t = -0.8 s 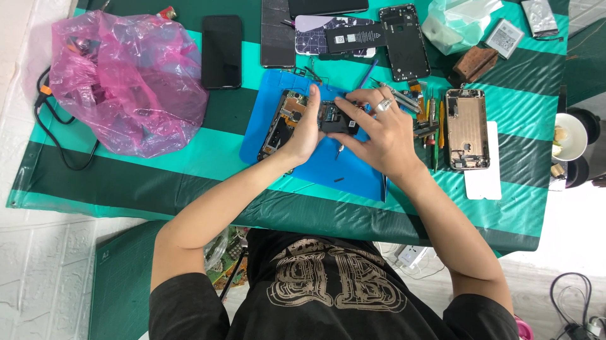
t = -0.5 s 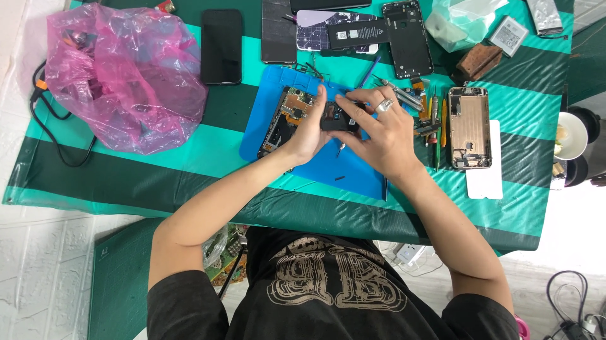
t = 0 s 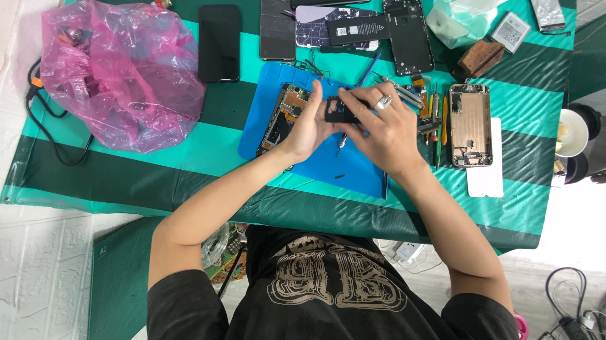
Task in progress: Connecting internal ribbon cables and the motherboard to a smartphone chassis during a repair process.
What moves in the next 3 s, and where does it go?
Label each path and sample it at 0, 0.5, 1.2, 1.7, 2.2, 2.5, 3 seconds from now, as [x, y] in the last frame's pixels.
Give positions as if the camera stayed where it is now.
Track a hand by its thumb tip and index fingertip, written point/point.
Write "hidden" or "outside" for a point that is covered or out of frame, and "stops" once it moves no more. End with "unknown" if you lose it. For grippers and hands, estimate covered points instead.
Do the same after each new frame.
black plastic motherboard cover: [342, 110] [350, 93] [351, 91] [348, 87] stops
left hand: [321, 88]/[363, 93] [333, 97]/[351, 83] [349, 100]/[351, 87] [344, 95]/[347, 81] stops
right hand: [339, 117]/[342, 89] [365, 100]/[371, 76] [373, 94]/[371, 85] [364, 103]/[361, 96] [370, 99]/[365, 94] [368, 99]/[366, 94] [363, 99]/[368, 88]

